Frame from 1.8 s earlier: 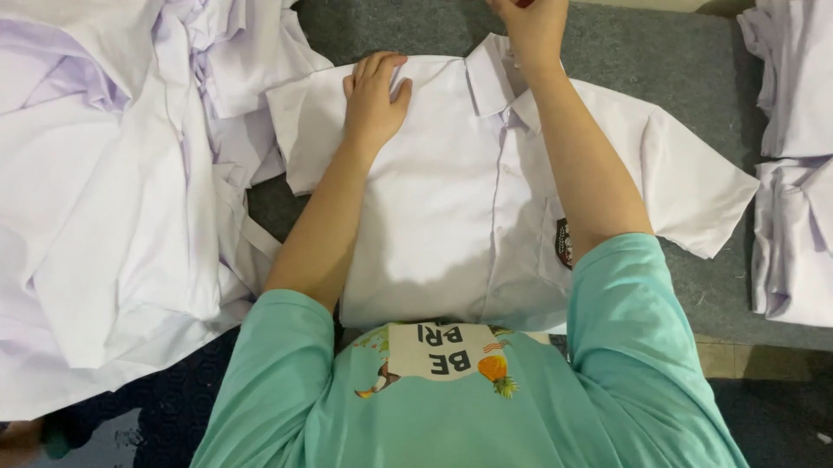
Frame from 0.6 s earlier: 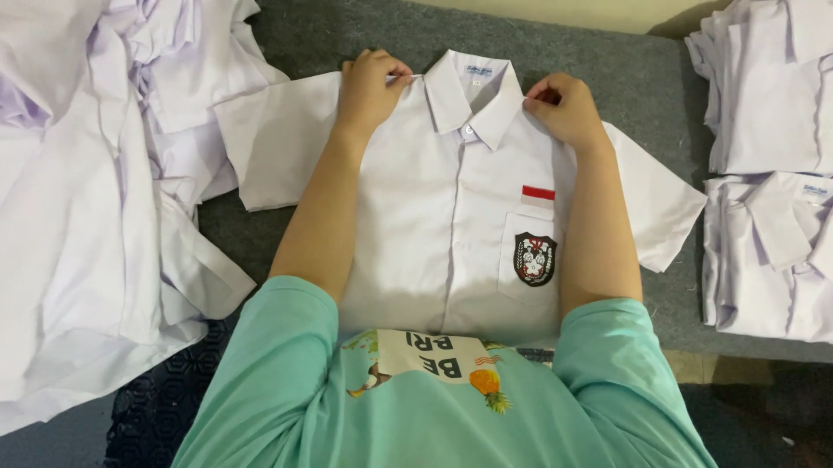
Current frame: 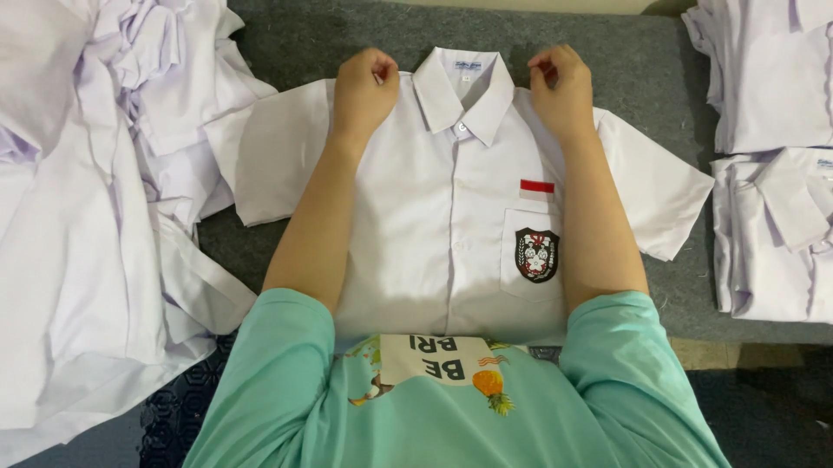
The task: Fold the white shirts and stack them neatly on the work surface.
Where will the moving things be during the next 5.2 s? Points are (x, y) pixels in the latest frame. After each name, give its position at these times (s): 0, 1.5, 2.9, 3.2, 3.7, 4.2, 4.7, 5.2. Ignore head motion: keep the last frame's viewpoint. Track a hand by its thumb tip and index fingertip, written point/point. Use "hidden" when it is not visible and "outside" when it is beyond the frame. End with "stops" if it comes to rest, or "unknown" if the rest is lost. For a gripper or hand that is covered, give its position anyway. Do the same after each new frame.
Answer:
left hand: (391, 68)/(394, 72) (400, 72)/(404, 75) (458, 106)/(441, 69) (455, 110)/(441, 75) (429, 75)/(424, 67) (449, 65)/(444, 69) (444, 53)/(447, 55) (439, 41)/(418, 72)
right hand: (541, 70)/(530, 69) (524, 92)/(531, 96) (473, 96)/(495, 63) (469, 98)/(493, 66) (502, 79)/(500, 83) (513, 64)/(509, 76) (511, 62)/(509, 73) (521, 59)/(506, 68)

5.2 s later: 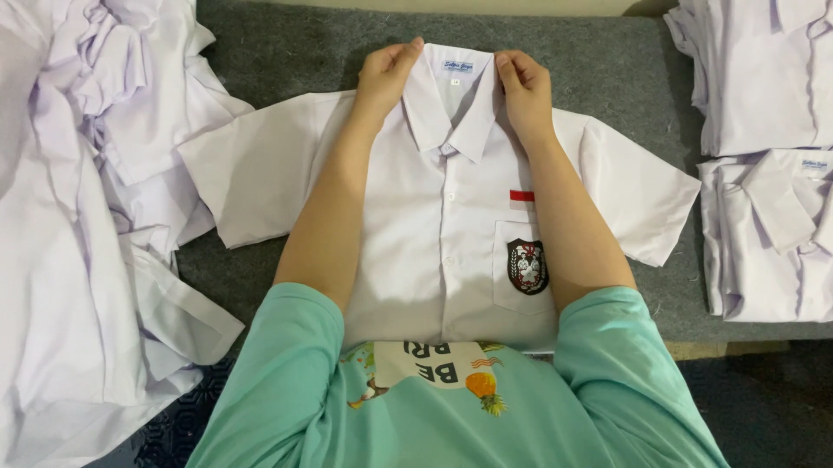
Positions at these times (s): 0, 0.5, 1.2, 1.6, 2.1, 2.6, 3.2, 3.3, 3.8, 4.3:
left hand: (420, 41)/(400, 73) (424, 51)/(426, 57) (408, 42)/(389, 69) (410, 44)/(410, 65) (412, 47)/(377, 73) (421, 60)/(421, 44) (423, 63)/(426, 44) (423, 66)/(422, 45) (405, 60)/(420, 51) (410, 53)/(415, 55)
right hand: (503, 57)/(489, 66) (491, 63)/(484, 66) (469, 62)/(465, 56) (424, 43)/(427, 65) (416, 43)/(422, 57) (412, 53)/(417, 52) (410, 52)/(416, 55) (409, 54)/(415, 56) (415, 56)/(414, 58) (448, 47)/(445, 40)

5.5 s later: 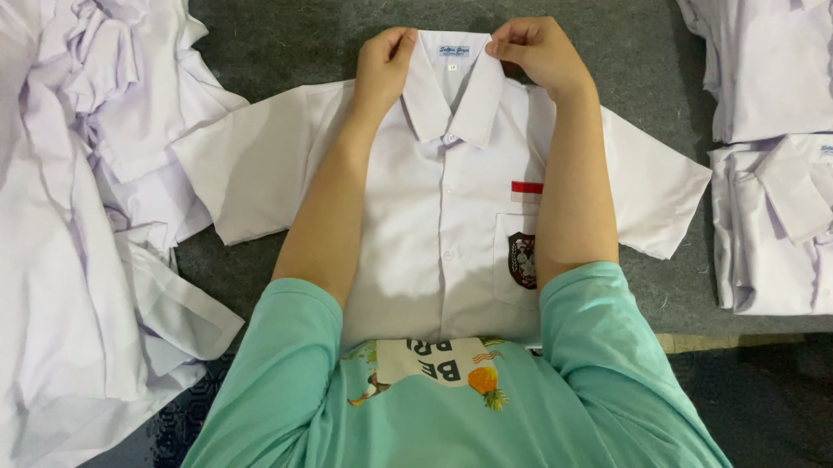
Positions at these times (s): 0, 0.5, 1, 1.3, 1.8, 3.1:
left hand: (413, 32)/(420, 41) (416, 39)/(425, 44) (419, 40)/(400, 72) (421, 44)/(387, 73) (458, 139)/(438, 124) (448, 114)/(446, 99)
right hand: (487, 47)/(491, 54) (484, 39)/(484, 50) (479, 60)/(491, 67) (476, 60)/(487, 69) (476, 118)/(477, 110) (525, 17)/(514, 18)

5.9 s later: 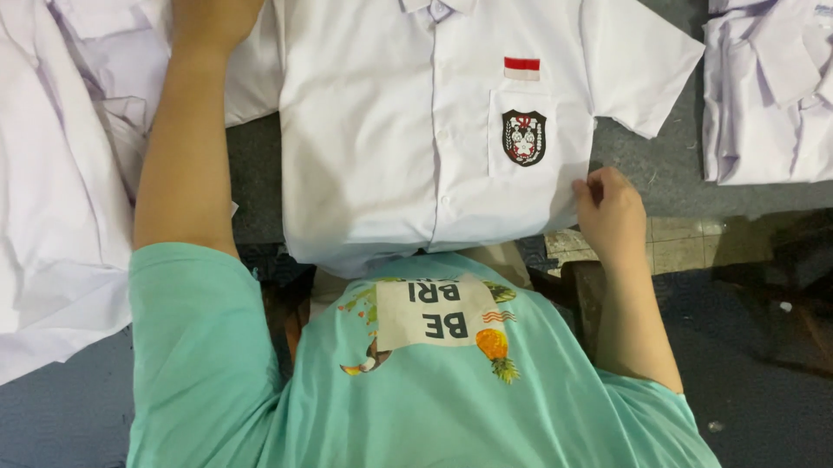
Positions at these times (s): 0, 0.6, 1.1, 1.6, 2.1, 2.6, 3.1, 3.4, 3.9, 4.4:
white short-sleeved shirt with pocket badge: (436, 110) (474, 109) (464, 115) (473, 140) (465, 150) (440, 105) (407, 45) (405, 72) (411, 92) (416, 101)
right hand: (581, 184)/(589, 194) (660, 61)/(665, 68) outside (533, 286)/(535, 293) (560, 287)/(548, 263) unknown

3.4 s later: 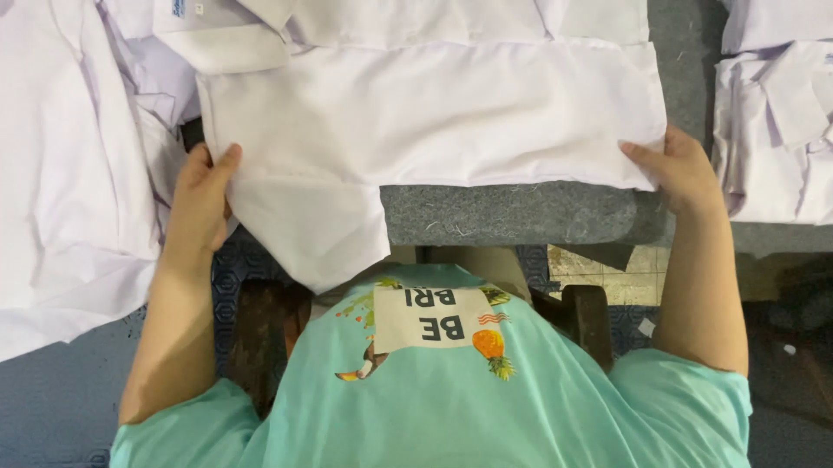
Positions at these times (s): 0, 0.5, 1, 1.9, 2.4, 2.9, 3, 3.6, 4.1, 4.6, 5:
white short-sleeved shirt with pocket badge: (442, 52) (445, 74) (450, 79) (447, 72) (447, 72) (448, 96) (449, 99) (439, 109) (442, 120) (450, 100) (455, 90)
left hand: (234, 147)/(232, 143) (263, 206)/(250, 189) (249, 195)/(224, 174) (373, 5)/outside outside outside outside outside unknown
right hand: (627, 140)/(635, 125) (656, 179)/(678, 149) (660, 176)/(695, 149) (589, 10)/outside outside outside outside outside outside outside (424, 13)/outside

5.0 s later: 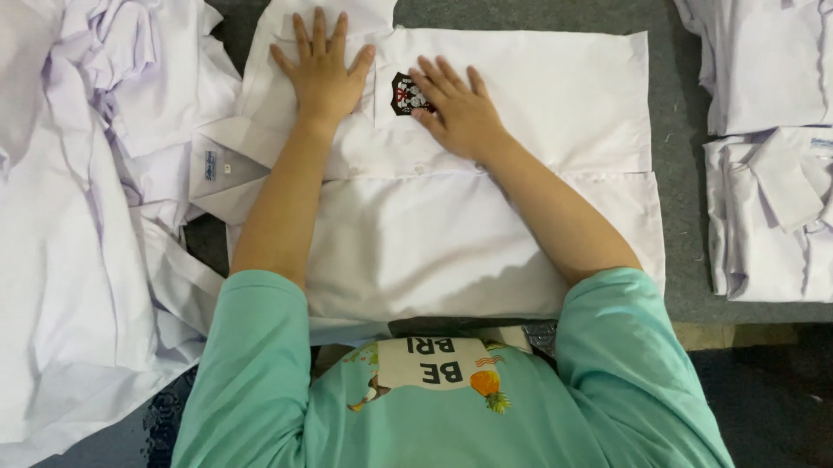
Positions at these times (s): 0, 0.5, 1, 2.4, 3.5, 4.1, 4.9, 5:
white short-sleeved shirt with pocket badge: (442, 177) (442, 177) (453, 181) (444, 159) stops
left hand: (371, 47)/(341, 14) (337, 40)/(282, 13) (266, 56)/(263, 54) unknown
right hand: (413, 110)/(411, 69) (624, 55)/(653, 37) (409, 138)/(411, 86) (589, 54)/(634, 31) (554, 51)/(578, 28) (586, 46)/(616, 21) (479, 210)/(486, 166) (498, 193)/(508, 155)

